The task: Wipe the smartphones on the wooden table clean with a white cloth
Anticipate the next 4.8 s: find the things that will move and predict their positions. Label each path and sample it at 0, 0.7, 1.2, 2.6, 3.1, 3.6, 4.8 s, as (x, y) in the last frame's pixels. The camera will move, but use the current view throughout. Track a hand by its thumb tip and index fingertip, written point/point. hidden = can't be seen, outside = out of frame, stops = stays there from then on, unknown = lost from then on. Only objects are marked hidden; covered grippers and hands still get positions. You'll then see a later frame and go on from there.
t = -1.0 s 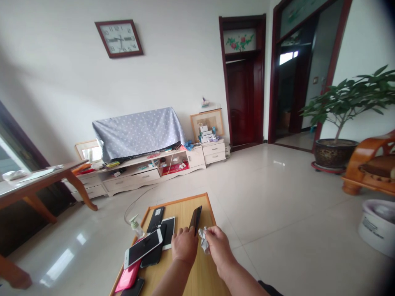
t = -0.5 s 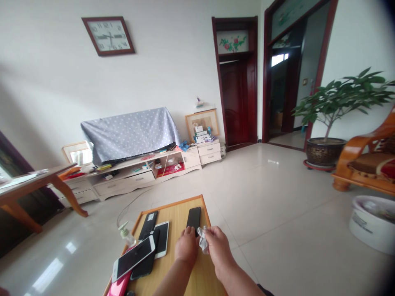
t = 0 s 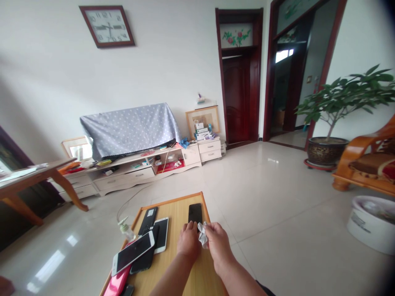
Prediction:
white smartphone with rose-gold back: (133, 252) (133, 252) (130, 256) (135, 274) (158, 269) (168, 284) outside
small white cloth: (202, 234) (192, 249) (180, 265) (180, 261) (185, 265) (178, 268) outside
left hand: (199, 234)/(199, 225) (184, 248)/(186, 233) (123, 277)/(126, 248) (118, 276)/(143, 269) (152, 288)/(154, 280) outside/(166, 281) outside
right hand: (204, 224)/(206, 229) (191, 238)/(194, 243) (179, 255)/(184, 261) (182, 252)/(186, 255) (186, 248)/(189, 250) (179, 260)/(181, 261) outside

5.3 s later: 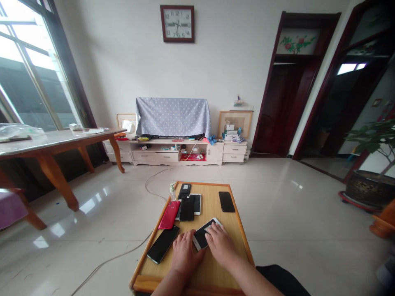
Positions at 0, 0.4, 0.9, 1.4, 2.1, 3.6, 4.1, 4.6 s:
small white cloth: (209, 228) (212, 225) (214, 222) (209, 225) (196, 239) (202, 221) (206, 220) (201, 237)
right hand: (206, 237)/(206, 229) (208, 234)/(208, 226) (209, 231)/(209, 224) (206, 234)/(206, 227) (199, 243)/(197, 235) (200, 227)/(199, 222) (203, 228)/(202, 222) (203, 242)/(200, 234)

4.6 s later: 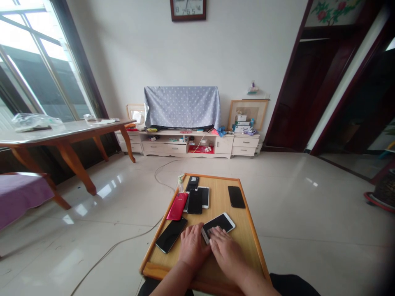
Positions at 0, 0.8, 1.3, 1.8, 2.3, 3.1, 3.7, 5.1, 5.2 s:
small white cloth: (210, 233) (218, 225) (216, 225) (206, 227) (204, 224) (219, 217) (220, 222) (216, 213) (222, 211)
right hand: (212, 239)/(209, 230) (215, 235)/(214, 226) (214, 237)/(214, 226) (208, 234)/(206, 224) (205, 229)/(203, 221) (216, 224)/(214, 218) (218, 233)/(216, 224) (214, 219)/(212, 213) (218, 217)/(217, 211)

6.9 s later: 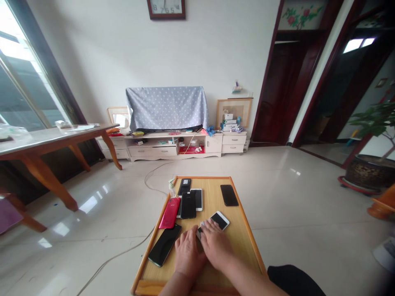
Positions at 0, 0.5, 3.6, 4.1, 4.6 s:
white smartphone with rose-gold back: (215, 224) (215, 225) (222, 228) (227, 224) (216, 216)
small white cloth: (200, 231) (199, 227) hidden (237, 239) (238, 237)
left hand: (203, 245)/(198, 228) (202, 246)/(198, 228) (217, 244)/(210, 235) (225, 236)/(220, 232) (213, 214)/(211, 221)

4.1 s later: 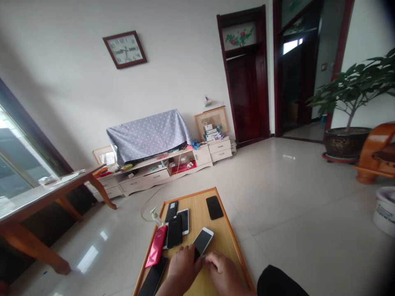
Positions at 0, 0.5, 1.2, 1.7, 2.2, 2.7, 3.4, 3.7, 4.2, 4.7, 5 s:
white smartphone with rose-gold back: (201, 244) (189, 240) (196, 245) (198, 254) (191, 259) (188, 261) (186, 261) (189, 255) stops
small white cloth: (205, 259) (205, 257) (209, 253) (208, 261) (200, 249) (192, 254) (192, 248) (174, 270) (172, 271) (173, 274) (171, 269)
left hand: (199, 259)/(195, 256) (184, 239)/(186, 246) (195, 263)/(189, 244) (194, 276)/(188, 251) (185, 284)/(177, 259) (182, 285)/(174, 261) (181, 285)/(173, 260) (177, 286)/(172, 259) (173, 282)/(167, 256) (173, 283)/(165, 256) (174, 278)/(165, 255)
right hand: (212, 264)/(204, 266) (211, 262)/(205, 263) (212, 253)/(209, 254) (209, 256)/(207, 256) (203, 244)/(202, 239) (193, 264)/(191, 254) (188, 259)/(192, 247) (172, 284)/(172, 271) (171, 281)/(171, 270) (172, 282)/(172, 272) (169, 276)/(170, 266)

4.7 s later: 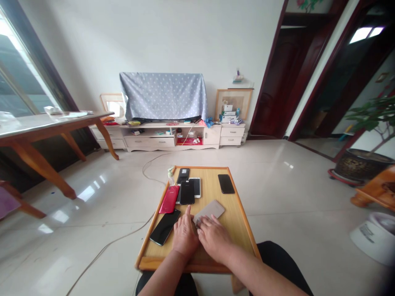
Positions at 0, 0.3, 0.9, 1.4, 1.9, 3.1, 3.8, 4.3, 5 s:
small white cloth: (198, 223) (195, 218) (196, 215) (197, 216) (198, 214) (214, 211) (204, 220) (208, 213) (203, 222)
left hand: (194, 230)/(189, 208) (196, 226)/(190, 207) (198, 227)/(193, 209) (197, 227)/(193, 210) (197, 227)/(192, 209) (201, 229)/(195, 212) stops
right hand: (200, 229)/(196, 221) (195, 224)/(193, 217) (199, 219)/(196, 211) (199, 222)/(196, 212) (200, 219)/(197, 210) (213, 220)/(209, 213) (208, 225)/(204, 217) (208, 219)/(206, 211) (207, 228)/(200, 220)

